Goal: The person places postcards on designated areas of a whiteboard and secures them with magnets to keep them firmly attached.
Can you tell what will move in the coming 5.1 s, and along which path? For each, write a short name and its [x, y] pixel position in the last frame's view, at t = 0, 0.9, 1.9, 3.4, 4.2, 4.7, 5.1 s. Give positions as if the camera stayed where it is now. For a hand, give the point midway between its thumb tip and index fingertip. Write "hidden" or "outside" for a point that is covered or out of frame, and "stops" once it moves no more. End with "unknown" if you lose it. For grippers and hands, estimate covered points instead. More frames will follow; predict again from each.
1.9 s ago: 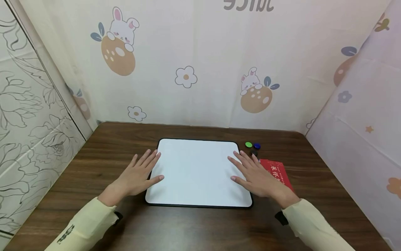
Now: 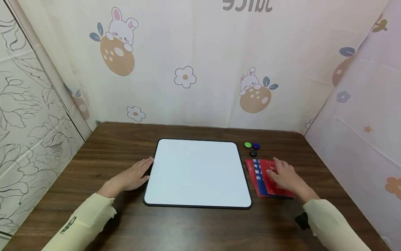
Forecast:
right hand: [277, 166] [288, 178] [288, 180] [296, 176] unknown

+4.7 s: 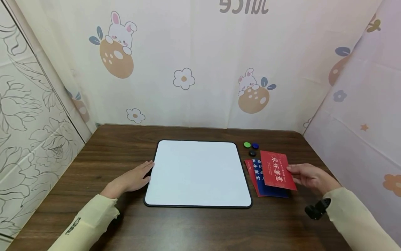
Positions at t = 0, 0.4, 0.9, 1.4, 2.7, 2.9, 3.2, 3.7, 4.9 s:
red postcard: [278, 170] [273, 169] [267, 167] [259, 165] [251, 167] [248, 166] [246, 166] [241, 166] [232, 169]
right hand: [294, 168] [288, 167] [281, 165] [274, 163] [266, 163] [264, 163] [262, 162] [256, 162] [248, 164]

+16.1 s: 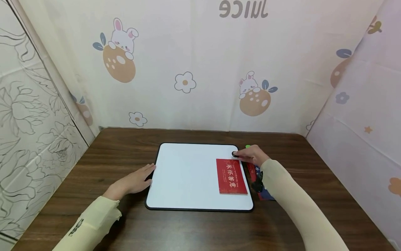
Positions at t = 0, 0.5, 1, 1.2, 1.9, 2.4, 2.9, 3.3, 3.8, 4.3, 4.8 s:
black round magnet: [235, 154] [230, 155] [229, 157] stops
right hand: [243, 152] [238, 153] [236, 155] [235, 156] [235, 157] [235, 157] [235, 157] [235, 157] [240, 155] [254, 155] [263, 157]

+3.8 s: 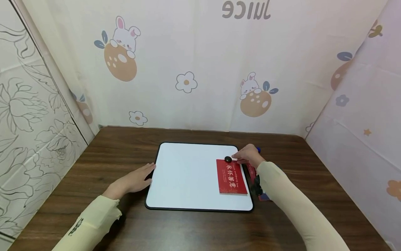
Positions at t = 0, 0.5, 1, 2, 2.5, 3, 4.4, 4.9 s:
blue postcard: [264, 195] [264, 195] [264, 195] [264, 195] [264, 195] [273, 186] [273, 184] [276, 184]
right hand: [241, 156] [254, 156] [264, 158] [288, 172] [288, 176] [285, 177] [283, 177] [288, 175]

